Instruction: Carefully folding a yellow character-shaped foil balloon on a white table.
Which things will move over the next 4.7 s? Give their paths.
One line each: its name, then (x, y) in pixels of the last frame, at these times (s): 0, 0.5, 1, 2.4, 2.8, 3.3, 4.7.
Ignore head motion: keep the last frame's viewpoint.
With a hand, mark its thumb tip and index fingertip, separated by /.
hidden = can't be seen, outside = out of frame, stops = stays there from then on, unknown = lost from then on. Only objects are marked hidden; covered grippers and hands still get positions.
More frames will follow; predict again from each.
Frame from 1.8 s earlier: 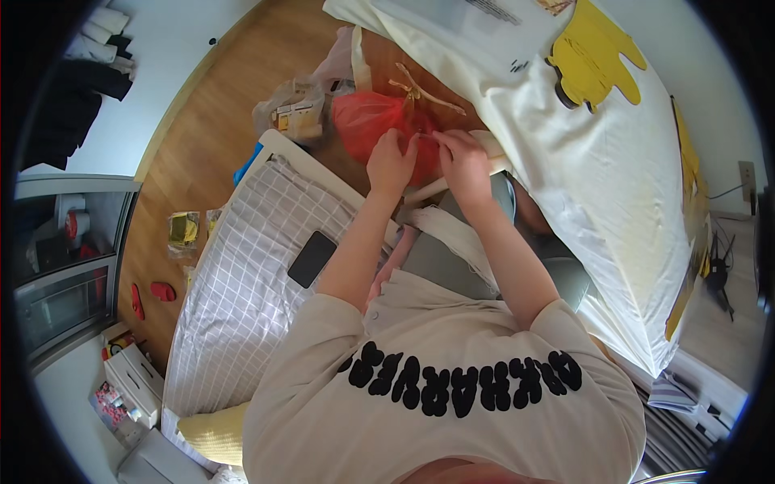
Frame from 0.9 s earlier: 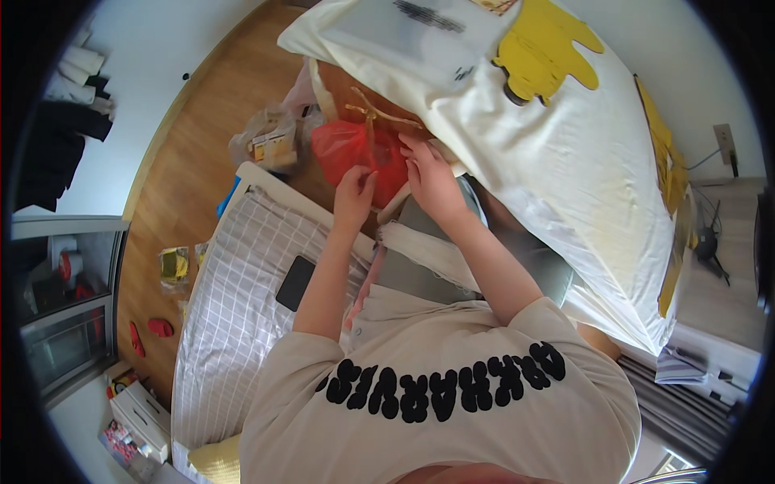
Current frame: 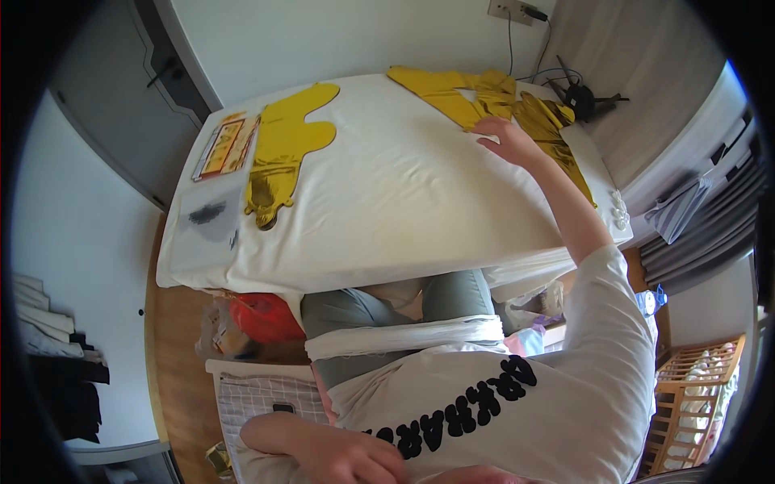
left hand: outside outside (478, 126)/(479, 121) (461, 125)/(458, 116) (460, 128)/(458, 119) (459, 132)/(459, 123) (459, 128)/(454, 125)
right hand: (480, 140)/(475, 132) (469, 132)/(467, 128) (476, 125)/(474, 123) (472, 123)/(475, 120) (473, 118)/(476, 119) stops

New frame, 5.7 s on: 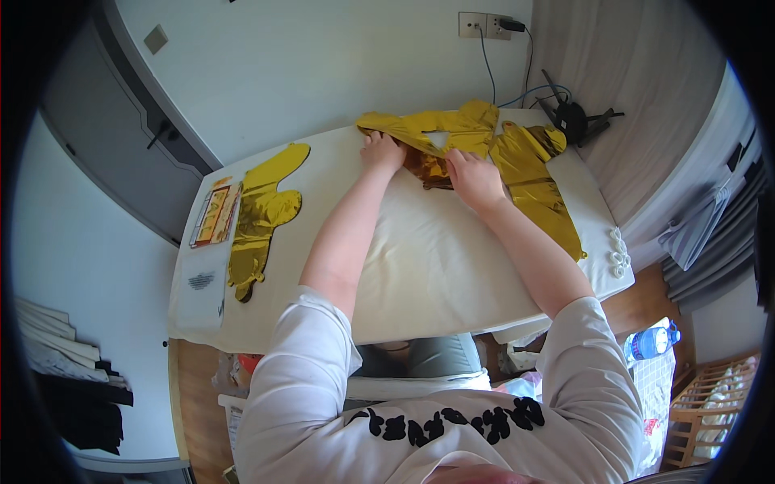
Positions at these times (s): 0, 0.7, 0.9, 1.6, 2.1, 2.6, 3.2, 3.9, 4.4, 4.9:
gold foil letter A balloon: (426, 129) (446, 122) (443, 117) (450, 118) (473, 118) (512, 122) (536, 121) (567, 108) (465, 234) (371, 467)
left hand: (408, 140)/(390, 131) (396, 133)/(362, 113) (398, 133)/(362, 114) (403, 133)/(366, 117) (400, 133)/(364, 118) (398, 132)/(361, 114) (395, 129)/(371, 110) (385, 121)/(362, 105) (394, 263)/(396, 214) (342, 403)/(345, 388)
right hand: (452, 164)/(453, 160) (458, 156)/(461, 156) (477, 147)/(479, 147) (504, 143)/(502, 144) (530, 140)/(527, 142) (561, 143)/(558, 145) (590, 143)/(590, 145) (601, 112)/(606, 113) (417, 301)/(404, 299) outside

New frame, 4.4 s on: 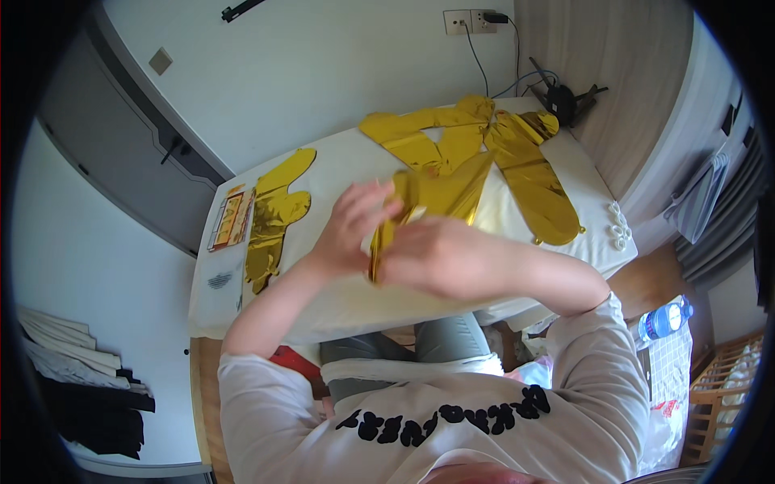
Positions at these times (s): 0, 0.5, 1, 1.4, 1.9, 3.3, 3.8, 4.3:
gold foil letter A balloon: (442, 197) (392, 393) (327, 391) (345, 290) (349, 277) (291, 278) stops
left hand: (397, 244)/(394, 197) (351, 377)/(351, 356) (322, 326)/(313, 328) (324, 259)/(317, 245) (363, 272)/(363, 234) (256, 279)/(250, 268) (255, 276)/(250, 268) (271, 276)/(258, 267)
right hand: (414, 271)/(402, 268) (450, 468)/(426, 471) (377, 217)/(358, 160) (369, 185)/(374, 165) (419, 172)/(437, 146) (268, 283)/(270, 277) (264, 268)/(267, 265) (262, 239)/(272, 238)

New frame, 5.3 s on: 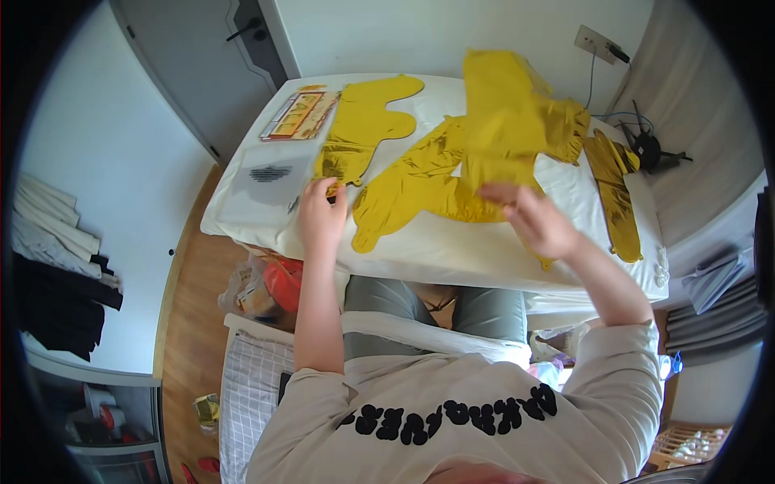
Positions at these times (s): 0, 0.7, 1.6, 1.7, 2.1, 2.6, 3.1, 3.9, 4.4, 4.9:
gold foil letter A balloon: (446, 188) (459, 173) (444, 180) (447, 179) (444, 178) (439, 178) (438, 178) (506, 188) stops
gold foil letter F balloon: (503, 127) (487, 185) (480, 184) (482, 184) (483, 187) (481, 187) (482, 186) (483, 158) stops
left hand: (341, 187)/(333, 181) (387, 231)/(380, 198) (368, 226)/(366, 196) (366, 225)/(366, 196) (360, 221)/(362, 198) (359, 221)/(361, 199) (358, 220)/(359, 199) (591, 230)/(597, 221) (610, 225)/(613, 216) (620, 217)/(616, 212)
right hand: (505, 210)/(494, 196) (487, 261)/(483, 247) (483, 256)/(480, 240) (485, 256)/(481, 239) (486, 275)/(483, 261) (485, 276)/(482, 262) (487, 276)/(484, 261) (612, 245)/(616, 233) (621, 232)/(618, 231) (633, 228)/(631, 229)

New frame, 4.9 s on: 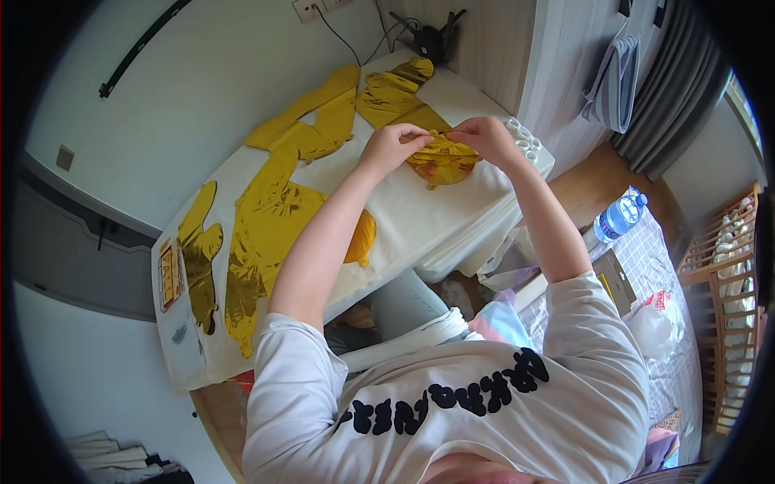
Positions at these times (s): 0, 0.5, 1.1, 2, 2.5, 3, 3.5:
gold foil letter L balloon: (414, 115) (409, 113) (408, 112) (408, 114) (408, 117) (408, 107) (393, 74)
left hand: (426, 140)/(423, 136) (428, 147)/(429, 134) (427, 149)/(421, 141) (428, 153)/(428, 139) (427, 174)/(428, 159) (430, 171)/(431, 161) (417, 137)/(404, 122)
right hand: (451, 135)/(454, 135) (444, 138)/(448, 134) (445, 146)/(441, 140) (441, 137)/(445, 137) (437, 130)/(442, 128) (411, 89)/(420, 89) (382, 29)/(390, 27)

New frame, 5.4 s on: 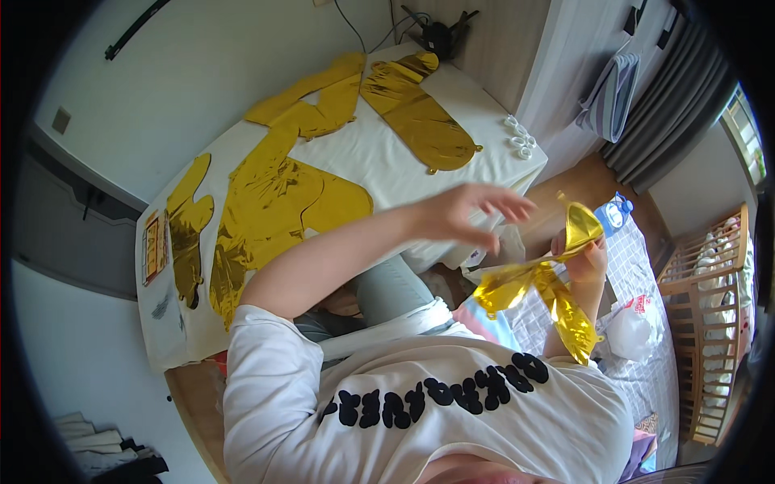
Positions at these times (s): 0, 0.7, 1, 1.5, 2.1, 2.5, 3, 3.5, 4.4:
gold foil letter L balloon: (545, 272) (551, 255) (532, 256) (455, 270) (411, 294) (412, 283) (417, 282) (404, 283) (319, 279)
left hand: (503, 248)/(526, 203) (454, 150)/(446, 123) (410, 132)/(410, 124) (197, 363)/(196, 362) (239, 358)/(234, 358) (234, 360)/(233, 357) (238, 366)/(231, 357) (248, 365)/(242, 363) (361, 343)/(354, 300)
right hand: (588, 248)/(573, 222) (587, 233)/(577, 221) (563, 225)/(554, 214) (483, 219)/(470, 206) (441, 238)/(406, 221) (442, 229)/(410, 208) (451, 230)/(420, 214) (422, 234)/(401, 216) (330, 206)/(308, 203)

